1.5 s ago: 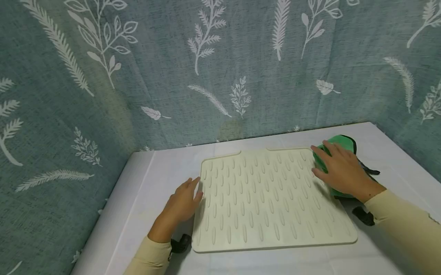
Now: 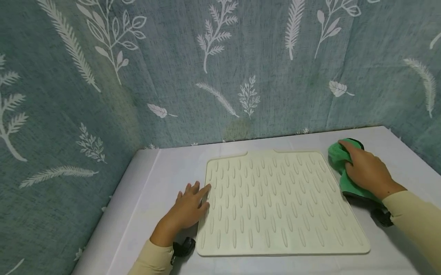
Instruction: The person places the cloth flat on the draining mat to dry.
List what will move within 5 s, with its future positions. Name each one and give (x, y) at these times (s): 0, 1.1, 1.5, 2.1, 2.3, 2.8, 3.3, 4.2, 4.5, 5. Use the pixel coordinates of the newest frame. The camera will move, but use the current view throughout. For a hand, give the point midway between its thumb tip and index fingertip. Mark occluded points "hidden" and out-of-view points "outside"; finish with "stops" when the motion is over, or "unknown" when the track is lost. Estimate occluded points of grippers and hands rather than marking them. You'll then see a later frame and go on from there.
green cloth with dark trim: (351, 170) (312, 167) (301, 170) (286, 176) (283, 178) (279, 185) (279, 188) (280, 192) stops
right hand: (336, 150) (308, 149) (298, 152) (280, 158) (276, 161) (270, 168) (270, 171) (272, 175) (272, 178) (271, 179)

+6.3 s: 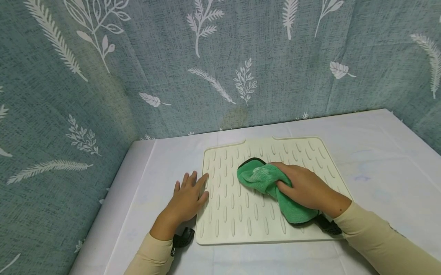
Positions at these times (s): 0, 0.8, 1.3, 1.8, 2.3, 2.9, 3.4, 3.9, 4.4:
green cloth with dark trim: (274, 186) (274, 186) (274, 186) (274, 187) (274, 187) (274, 187) (275, 185) (279, 177) (280, 174)

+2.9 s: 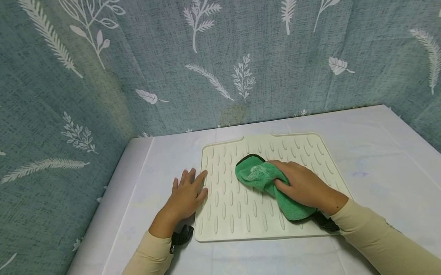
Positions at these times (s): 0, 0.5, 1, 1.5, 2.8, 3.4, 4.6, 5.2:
green cloth with dark trim: (273, 184) (274, 182) (277, 174) (279, 171) (274, 181) (270, 182) (265, 178) (267, 176)
right hand: (264, 170) (264, 168) (270, 158) (272, 154) (266, 159) (261, 165) (264, 162) (268, 158)

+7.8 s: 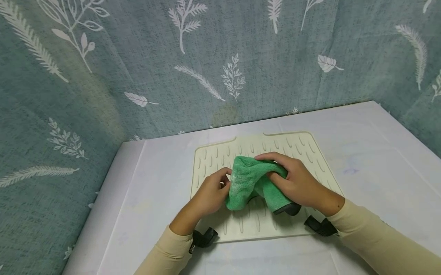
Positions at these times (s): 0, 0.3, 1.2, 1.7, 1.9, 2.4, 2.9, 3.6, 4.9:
green cloth with dark trim: (258, 182) (259, 182) (260, 181) (261, 181) (261, 179) (260, 173) (259, 177) (260, 180) (253, 177)
left hand: (227, 178) (228, 178) (234, 184) (236, 184) (233, 180) (225, 172) (227, 177) (236, 179) (217, 160)
right hand: (254, 165) (254, 164) (256, 163) (257, 162) (258, 161) (264, 155) (260, 158) (259, 160) (258, 161)

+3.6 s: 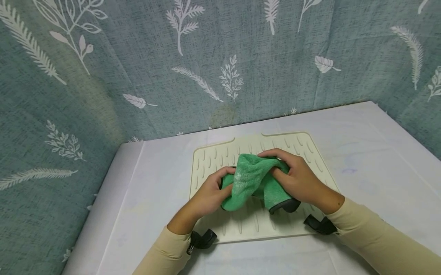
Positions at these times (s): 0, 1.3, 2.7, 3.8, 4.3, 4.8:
green cloth with dark trim: (258, 180) (251, 178) (252, 183) (246, 182) stops
left hand: (235, 179) (215, 161) (214, 156) (247, 196) stops
right hand: (257, 161) (256, 162) (256, 165) (248, 193) (255, 185) (251, 189)

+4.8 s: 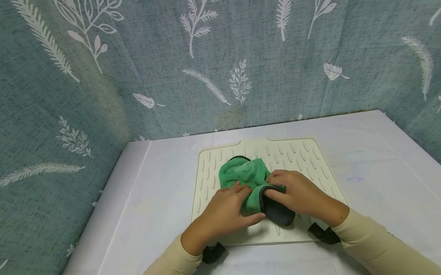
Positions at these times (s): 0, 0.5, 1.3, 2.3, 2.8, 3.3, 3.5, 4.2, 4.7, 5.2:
left hand: (253, 201) (251, 204) (231, 194) (217, 191) (221, 198) (222, 206) (224, 208) (233, 207) (235, 207) (236, 209)
right hand: (258, 192) (255, 200) (265, 190) (273, 170) (276, 168) (270, 179) (270, 183) (268, 187) (264, 191) (263, 196)

